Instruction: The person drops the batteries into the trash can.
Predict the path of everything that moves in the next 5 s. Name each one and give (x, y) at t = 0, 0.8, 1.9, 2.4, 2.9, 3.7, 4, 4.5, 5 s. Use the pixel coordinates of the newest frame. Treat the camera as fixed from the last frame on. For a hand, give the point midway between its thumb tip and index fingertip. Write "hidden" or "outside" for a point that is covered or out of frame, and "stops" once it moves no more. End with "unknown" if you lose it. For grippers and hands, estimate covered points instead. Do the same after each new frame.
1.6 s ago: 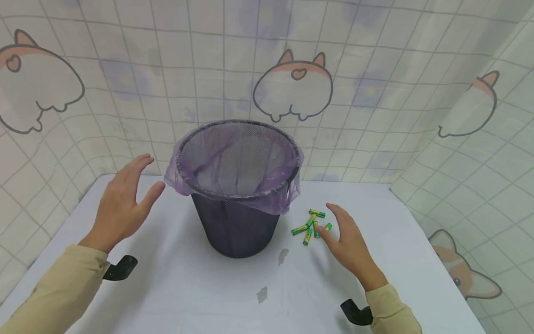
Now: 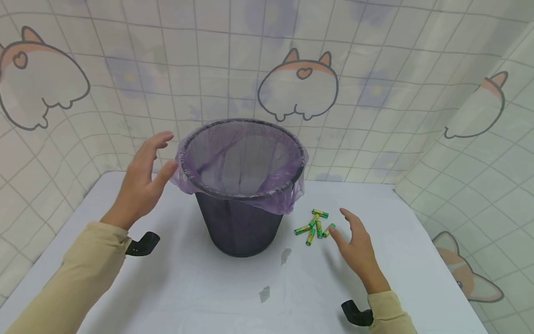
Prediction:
left hand: (179, 148) (192, 144) (194, 150) stops
right hand: (332, 217) (335, 218) (335, 220) (332, 221) (330, 223) (329, 224) stops

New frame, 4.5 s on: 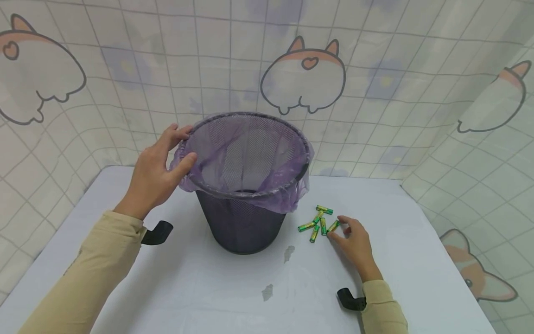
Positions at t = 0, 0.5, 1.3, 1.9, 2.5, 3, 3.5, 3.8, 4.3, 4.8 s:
green and yellow battery: (334, 226) (333, 227) (337, 224) (339, 218) (338, 212) (338, 202) (336, 189) (330, 181) (324, 162) (308, 150)
left hand: (194, 147) (193, 148) (191, 149) (194, 148) (197, 145) (200, 151) (202, 155) (201, 157) (203, 158) (206, 160)
right hand: (331, 223) (331, 224) (335, 221) (336, 216) (335, 210) (336, 202) (333, 189) (329, 181) (323, 164) (306, 152)

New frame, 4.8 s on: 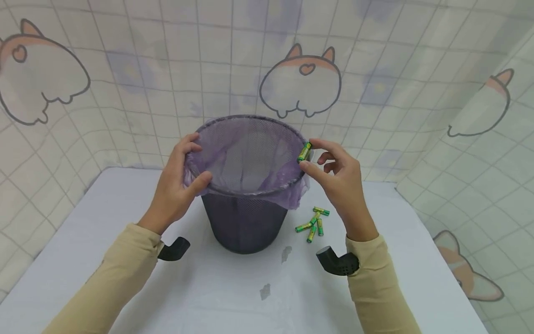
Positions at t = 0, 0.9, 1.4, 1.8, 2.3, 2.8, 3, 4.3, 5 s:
green and yellow battery: (305, 151) (291, 148) (284, 147) (277, 181) hidden hidden hidden hidden hidden
right hand: (304, 153) (291, 150) (286, 149) (284, 151) (295, 150) (306, 147) (308, 153) (309, 175) (319, 192)

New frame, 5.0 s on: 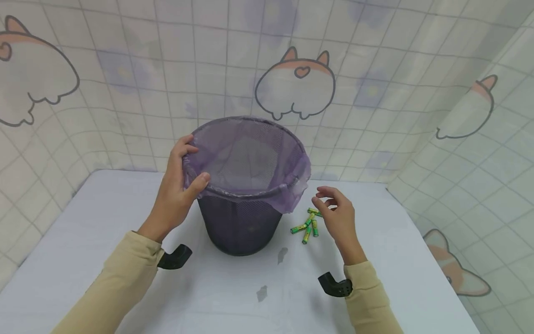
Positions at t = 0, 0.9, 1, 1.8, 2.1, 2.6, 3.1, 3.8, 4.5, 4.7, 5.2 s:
left hand: (205, 164) (205, 164) (204, 163) (200, 158) (195, 154) (200, 157) (201, 160) stops
right hand: (314, 193) (322, 208) (321, 210) (317, 218) (317, 219) (315, 222) (312, 224) (313, 225) (314, 226) (315, 226) (315, 219)

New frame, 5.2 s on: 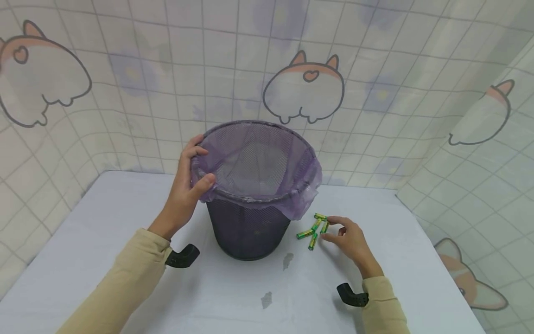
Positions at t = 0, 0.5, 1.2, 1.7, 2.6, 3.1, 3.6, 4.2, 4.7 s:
green and yellow battery: (325, 226) (321, 222) (324, 222) (330, 208) (333, 189) (332, 179) (326, 169) (316, 166) (311, 168)
right hand: (321, 224) (319, 219) (321, 219) (326, 208) (329, 190) (329, 180) (324, 170) (314, 167) (309, 167)

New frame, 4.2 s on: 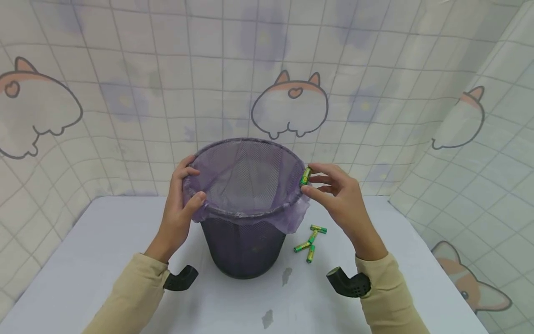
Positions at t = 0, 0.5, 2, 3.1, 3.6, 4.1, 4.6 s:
black mesh trash can with purple liner: (244, 207) (243, 209) (231, 213) stops
left hand: (203, 183) (202, 184) (186, 189) stops
right hand: (304, 178) (299, 178) (292, 184) (314, 201) (314, 208) (319, 219) (327, 222)

